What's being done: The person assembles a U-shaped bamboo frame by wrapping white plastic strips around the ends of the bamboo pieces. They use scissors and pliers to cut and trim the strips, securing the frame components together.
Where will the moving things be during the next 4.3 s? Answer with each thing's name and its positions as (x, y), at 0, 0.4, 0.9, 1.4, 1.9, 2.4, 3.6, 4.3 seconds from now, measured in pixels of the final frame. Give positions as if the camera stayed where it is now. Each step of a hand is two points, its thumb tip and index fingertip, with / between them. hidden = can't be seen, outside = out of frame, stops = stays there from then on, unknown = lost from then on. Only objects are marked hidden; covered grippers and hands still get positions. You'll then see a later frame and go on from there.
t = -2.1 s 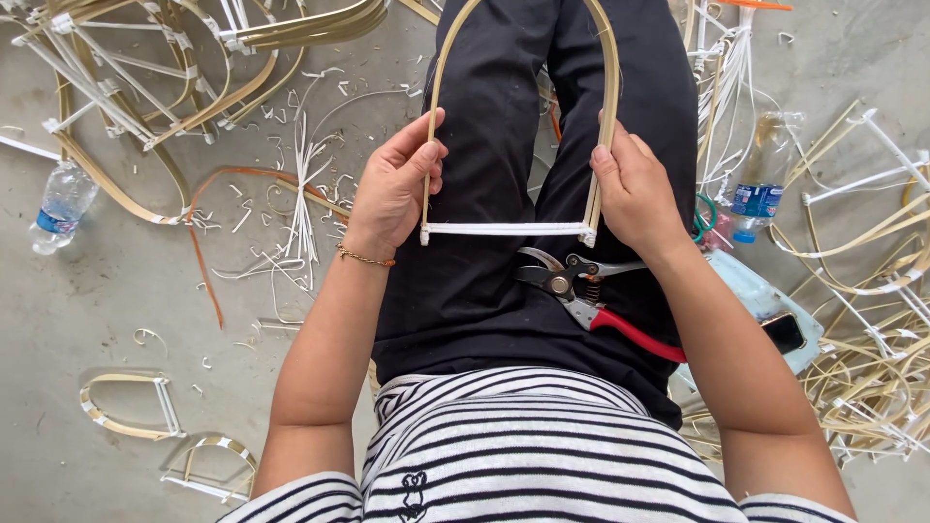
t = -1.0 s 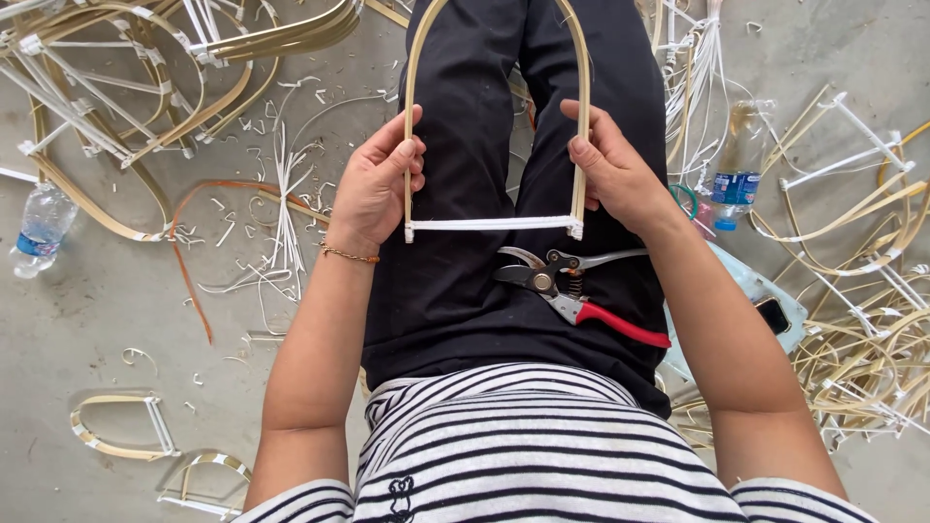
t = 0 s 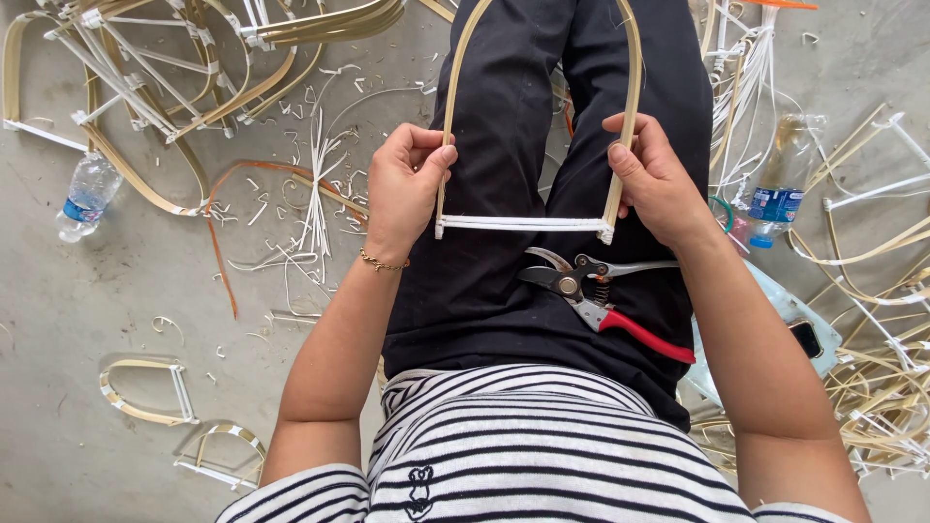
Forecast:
U-shaped bamboo frame with white crossbar: (539, 102) (540, 104) (598, 76) (602, 96) (578, 123) (592, 129) (624, 161) (636, 142)
left hand: (453, 146)/(447, 144) (455, 150)/(448, 147) (482, 127)/(484, 81) (494, 122)/(502, 95) (487, 121)/(497, 95) (500, 125)/(506, 98) (567, 181)/(564, 147) (564, 156)/(574, 125)
right hand: (613, 144)/(604, 127) (612, 147)/(604, 128) (675, 137)/(680, 102) (650, 143)/(662, 122) (629, 163)/(644, 146) (654, 180)/(667, 128) (719, 170)/(702, 139) (672, 168)/(705, 172)

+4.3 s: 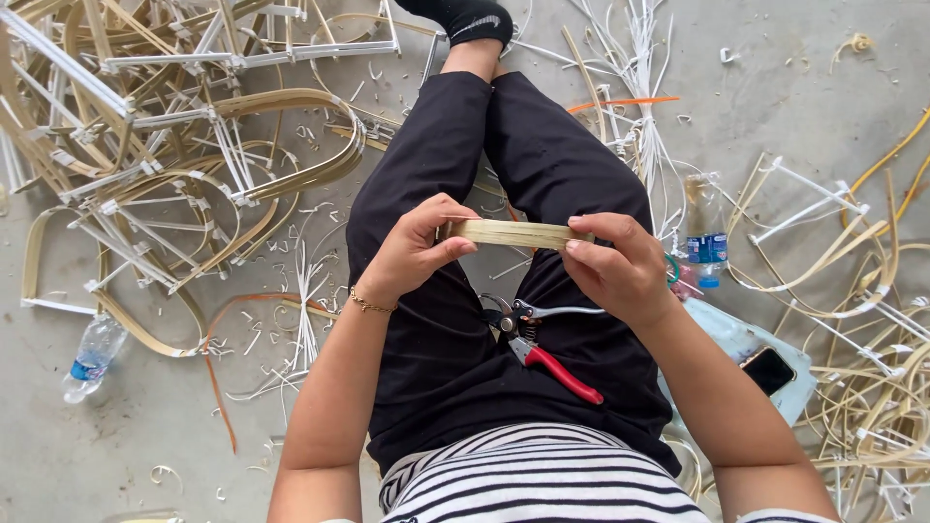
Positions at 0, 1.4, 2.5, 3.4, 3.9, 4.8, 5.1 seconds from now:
U-shaped bamboo frame with white crossbar: (516, 234) (521, 236) (535, 238) (517, 239) (522, 211) stops
single white plastic strip: hidden hidden hidden hidden (742, 212) (721, 84) (712, 31)
green-handled scissors: (671, 267) (671, 267) (671, 267) (671, 267) (663, 259) (648, 245) (646, 254)
bundle of white plastic strips: (644, 105) (644, 105) (644, 105) (651, 133) (746, 130) (714, 119) (714, 119)
left hand: (476, 251)/(479, 227) (487, 228)/(487, 244) (520, 254)/(532, 213) (518, 258)/(525, 206) (751, 224)/(764, 170) unknown
right hand: (561, 245)/(577, 246) (557, 247)/(575, 247) (556, 242)/(578, 232) (674, 226)/(682, 234) (765, 202)/(755, 203) (648, 248)/(649, 233) (650, 253)/(646, 236)

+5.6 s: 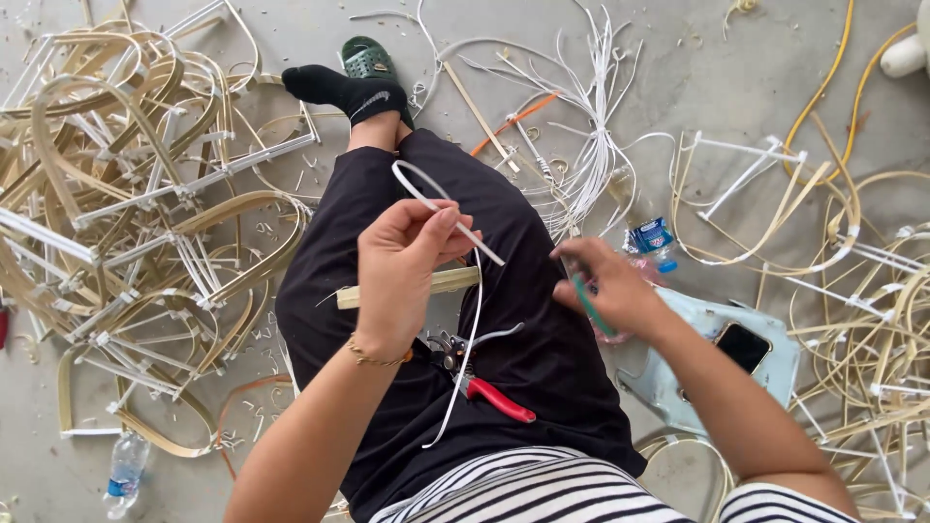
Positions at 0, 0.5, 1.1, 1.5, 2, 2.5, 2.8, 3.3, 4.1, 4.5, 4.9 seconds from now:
single white plastic strip: (458, 218) (444, 247) (450, 260) (487, 280) (343, 304) (578, 212) (470, 196) (435, 176) (464, 248) (468, 231) (467, 227)
green-handled scissors: (584, 291) (543, 317) (587, 248) (587, 265) (587, 287) stops
left hand: (446, 212)/(457, 210) (445, 224)/(453, 222) (441, 236)/(453, 229) (482, 312)/(467, 327) outside (367, 253)/(382, 289) (365, 250)/(369, 291) (381, 286)/(376, 274) (411, 293)/(397, 271) (402, 293)/(379, 262) (404, 302)/(404, 271)
right hand: (557, 288)/(560, 251) (512, 339)/(519, 285) (572, 263)/(589, 230) (535, 276)/(520, 251) (724, 275)/(715, 294) (588, 202)/(580, 193) (449, 233)/(442, 230) (426, 230)/(421, 232) (451, 343)/(457, 340) (422, 289)/(421, 309) (417, 289)/(420, 308)

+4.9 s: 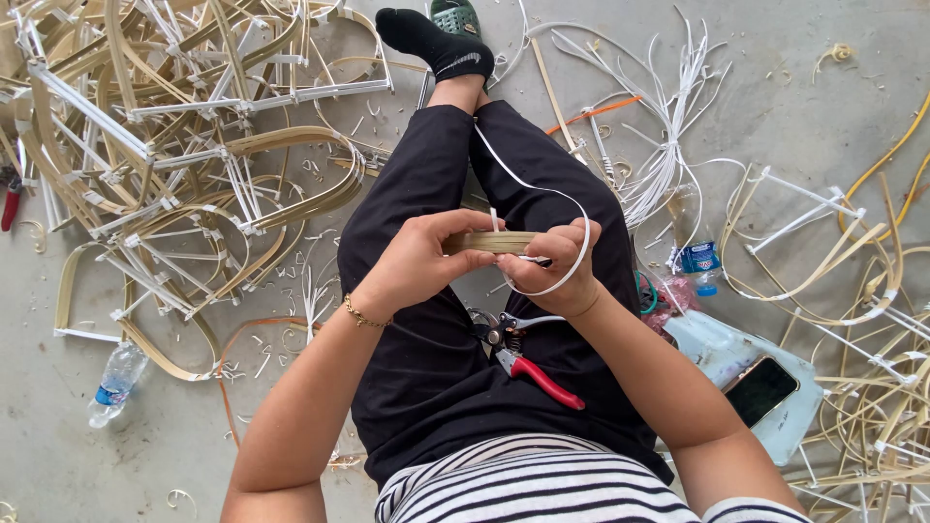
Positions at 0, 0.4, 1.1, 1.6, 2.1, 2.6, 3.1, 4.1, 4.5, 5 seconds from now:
U-shaped bamboo frame with white crossbar: (494, 243) (493, 246) (497, 242) (507, 240) (520, 250) (519, 244) (515, 249) (515, 257) (517, 254) (522, 249)
single white plastic strip: (573, 200) (569, 181) (490, 269) (520, 374) (490, 228) (509, 174) (500, 168) (554, 348) (566, 192) (590, 185)
left hand: (492, 259)/(497, 230) (494, 259)/(508, 232) (491, 260)/(494, 234) (498, 258)/(500, 233) (502, 276)/(505, 238) (497, 262)/(496, 237) (494, 249)/(493, 242) (500, 258)/(499, 255) (508, 286)/(505, 248) (503, 275)/(510, 248)
right hand: (500, 251)/(506, 269) (513, 248)/(523, 242) (523, 254)/(517, 257) (507, 307)/(516, 297) (495, 217)/(501, 225) (537, 237)/(529, 251) (527, 245)/(527, 258) (519, 294)/(530, 293) (506, 205)/(512, 225) (579, 186)/(571, 201)

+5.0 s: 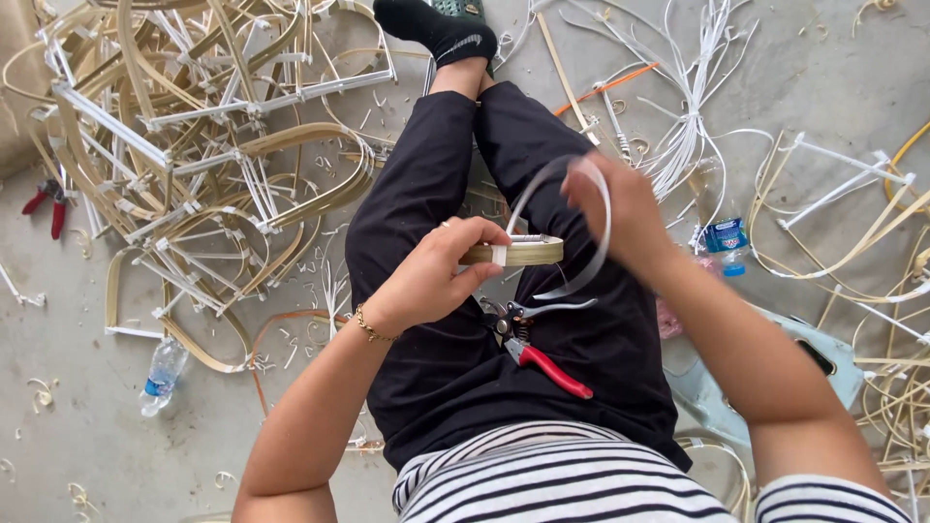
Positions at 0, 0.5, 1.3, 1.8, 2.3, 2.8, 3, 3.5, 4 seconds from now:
U-shaped bamboo frame with white crossbar: (509, 251) (508, 255) (508, 254) (503, 258) (508, 254) (491, 263) (496, 264) (485, 257) (509, 251)
single white plastic strip: (589, 174) (506, 279) (481, 153) (556, 300) (513, 139) (503, 340) (441, 198) (495, 261) (557, 315)
left hand: (498, 274)/(503, 247) (502, 271)/(502, 247) (500, 277)/(507, 249) (502, 280)/(502, 257) (501, 276)/(507, 248) (495, 284)/(495, 259) (481, 287)/(463, 254) (486, 275)/(486, 247) (495, 272)/(509, 249)
right hand: (575, 177)/(571, 191) (525, 296)/(508, 291) (544, 218)/(548, 220) (522, 238)/(527, 237) (542, 227)/(553, 230) (488, 274)/(487, 264) (447, 221)/(460, 230) (501, 276)/(490, 272) (522, 293)/(530, 283)

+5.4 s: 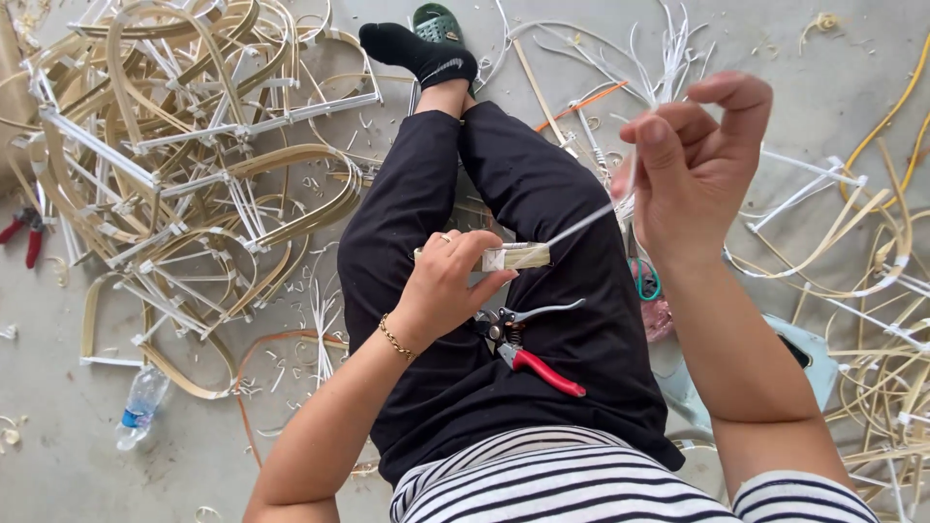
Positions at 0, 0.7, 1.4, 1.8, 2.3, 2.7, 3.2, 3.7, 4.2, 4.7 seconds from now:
U-shaped bamboo frame with white crossbar: (501, 257) (484, 260) (485, 257) (503, 263) (489, 247) (479, 173) (501, 264) (470, 223) (519, 250) (451, 200)
single white plastic strip: (599, 215) (553, 216) (487, 210) (497, 357) (594, 216) (624, 239) (604, 306) (606, 258) (411, 175) (489, 196)
left hand: (512, 274)/(497, 242) (518, 280)/(487, 243) (502, 256)/(477, 227) (492, 248)/(480, 225) (514, 265)/(492, 255) (512, 233)/(524, 211) (479, 294)/(477, 263) (420, 215)/(441, 186) (434, 244)/(442, 236) (445, 248)/(454, 240)
right hand: (644, 126)/(662, 119) (508, 231)/(512, 218) (510, 287)/(502, 286) (542, 298)/(541, 288) (537, 234)/(539, 229) (595, 232)/(574, 220) (564, 318)/(547, 307) (556, 243)/(550, 224) (443, 262)/(403, 243) (521, 194)/(532, 201)

